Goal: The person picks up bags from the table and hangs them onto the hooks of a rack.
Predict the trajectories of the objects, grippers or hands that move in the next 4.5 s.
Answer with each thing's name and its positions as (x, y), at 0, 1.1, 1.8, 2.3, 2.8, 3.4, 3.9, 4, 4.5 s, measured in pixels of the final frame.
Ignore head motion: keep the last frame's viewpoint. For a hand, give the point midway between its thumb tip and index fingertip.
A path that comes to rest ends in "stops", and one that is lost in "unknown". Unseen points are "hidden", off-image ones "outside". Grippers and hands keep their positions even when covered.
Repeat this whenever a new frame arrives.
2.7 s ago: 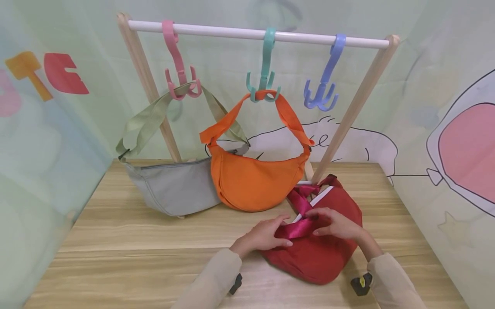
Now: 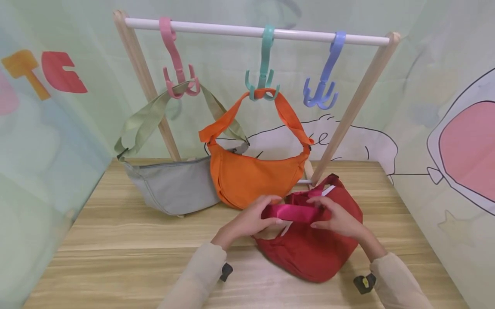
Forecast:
left hand: (272, 209) (267, 203) (265, 196) (264, 192) (263, 188) (263, 183) (263, 181) (263, 180) (264, 175)
right hand: (299, 213) (303, 209) (308, 204) (312, 198) (316, 194) (321, 191) (322, 190) (322, 189) (325, 183)

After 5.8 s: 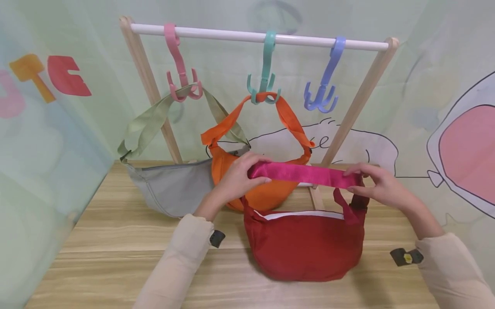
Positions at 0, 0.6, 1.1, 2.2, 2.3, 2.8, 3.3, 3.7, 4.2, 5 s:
red shoulder bag: (305, 239) (304, 236) (305, 234) (303, 219) (303, 218) (303, 211) (301, 205) (301, 199) (302, 193) (304, 188)
left hand: (262, 171) (264, 165) (267, 162) (271, 148) (272, 147) (274, 143) (275, 138) (277, 133) (278, 125) (279, 115)
right hand: (335, 183) (338, 176) (339, 170) (341, 153) (341, 152) (342, 146) (345, 141) (347, 135) (351, 125) (353, 113)

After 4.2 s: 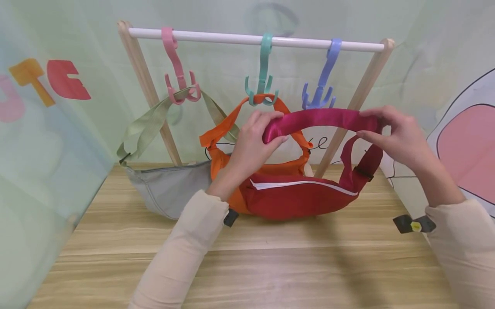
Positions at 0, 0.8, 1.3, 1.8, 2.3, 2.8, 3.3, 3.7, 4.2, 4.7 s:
red shoulder bag: (300, 194) (303, 189) (304, 187) (305, 181) (305, 177) stops
left hand: (275, 127) (276, 116) (277, 111) (279, 102) (278, 93) (277, 92) (276, 92) (276, 94) (279, 95) (282, 94)
right hand: (348, 125) (350, 113) (351, 107) (353, 100) (353, 93) (351, 94) (349, 96) (350, 95) (351, 93) (352, 91)

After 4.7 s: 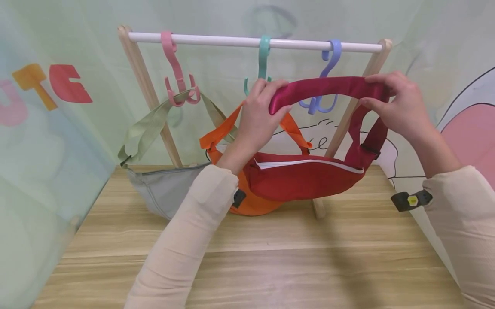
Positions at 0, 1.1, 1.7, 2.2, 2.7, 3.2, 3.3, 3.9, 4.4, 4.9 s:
red shoulder bag: (306, 176) (308, 177) (308, 182) (308, 185) (308, 187) (307, 189) (307, 189) (306, 189) (306, 191) hidden
left hand: (281, 95) (286, 99) (285, 105) (284, 109) (283, 114) (283, 119) (283, 120) (282, 123) (279, 127) unknown
right hand: (351, 91) (349, 91) (350, 99) (349, 105) (348, 108) (345, 112) (345, 113) (342, 118) (339, 121) unknown

